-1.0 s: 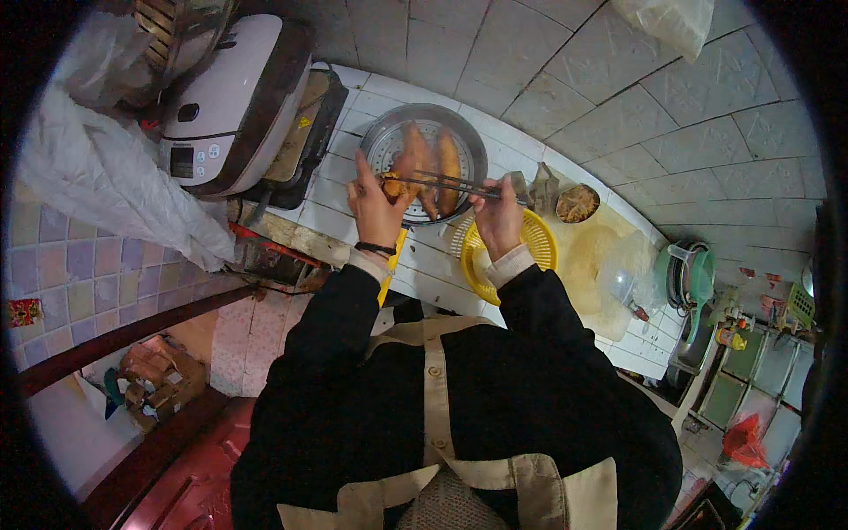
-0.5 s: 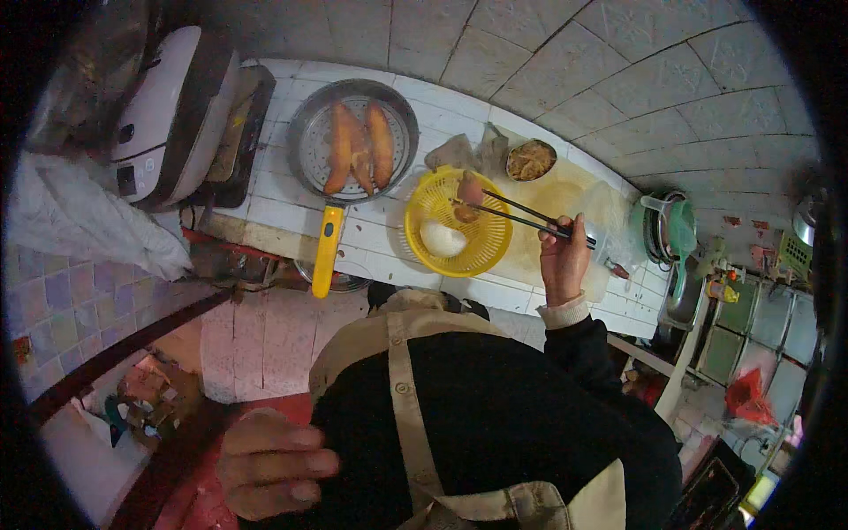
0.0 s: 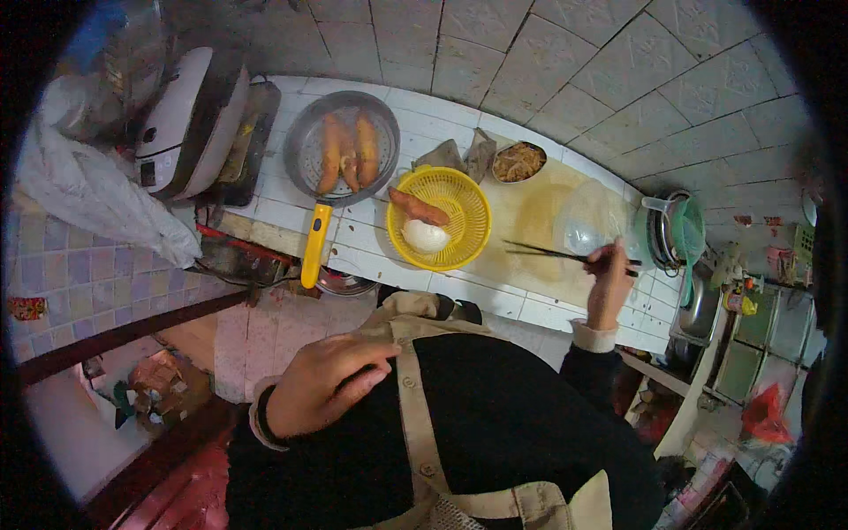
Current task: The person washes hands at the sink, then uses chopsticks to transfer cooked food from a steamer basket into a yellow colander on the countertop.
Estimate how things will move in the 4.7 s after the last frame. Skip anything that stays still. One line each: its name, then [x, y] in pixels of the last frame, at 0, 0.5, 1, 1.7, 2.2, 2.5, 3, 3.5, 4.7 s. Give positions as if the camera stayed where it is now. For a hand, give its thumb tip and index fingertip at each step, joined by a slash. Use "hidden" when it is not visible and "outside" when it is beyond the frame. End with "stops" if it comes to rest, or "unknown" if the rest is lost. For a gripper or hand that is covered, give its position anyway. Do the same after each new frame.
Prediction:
dark chopsticks: [570, 256] [591, 299] [621, 249] [508, 253] [368, 181] [382, 159] [340, 170] [327, 190] [325, 184]
translucent plastic bowl: [591, 223] [583, 222] [579, 187] [438, 156] [249, 223] [231, 239] [230, 234] [231, 238] [229, 260]
slender reddish sweet potato: [348, 158] [348, 158] [348, 158] [348, 158] [348, 158] [348, 158] [326, 146] [328, 142] [333, 136]
left hand: [377, 383]/[394, 351] [377, 366]/[388, 328] [317, 302]/[321, 280] [319, 228]/[321, 209] [232, 253]/[246, 231] [219, 260]/[230, 240] [214, 251]/[228, 233] [212, 255]/[229, 238] [218, 280]/[233, 260]
right hand: [615, 241]/[595, 256] [572, 267]/[576, 263] [605, 240]/[612, 247] [499, 227]/[500, 221] [364, 198]/[364, 189] [385, 159]/[391, 162] [346, 181]/[348, 177] [317, 224]/[319, 205] [322, 203]/[320, 191]

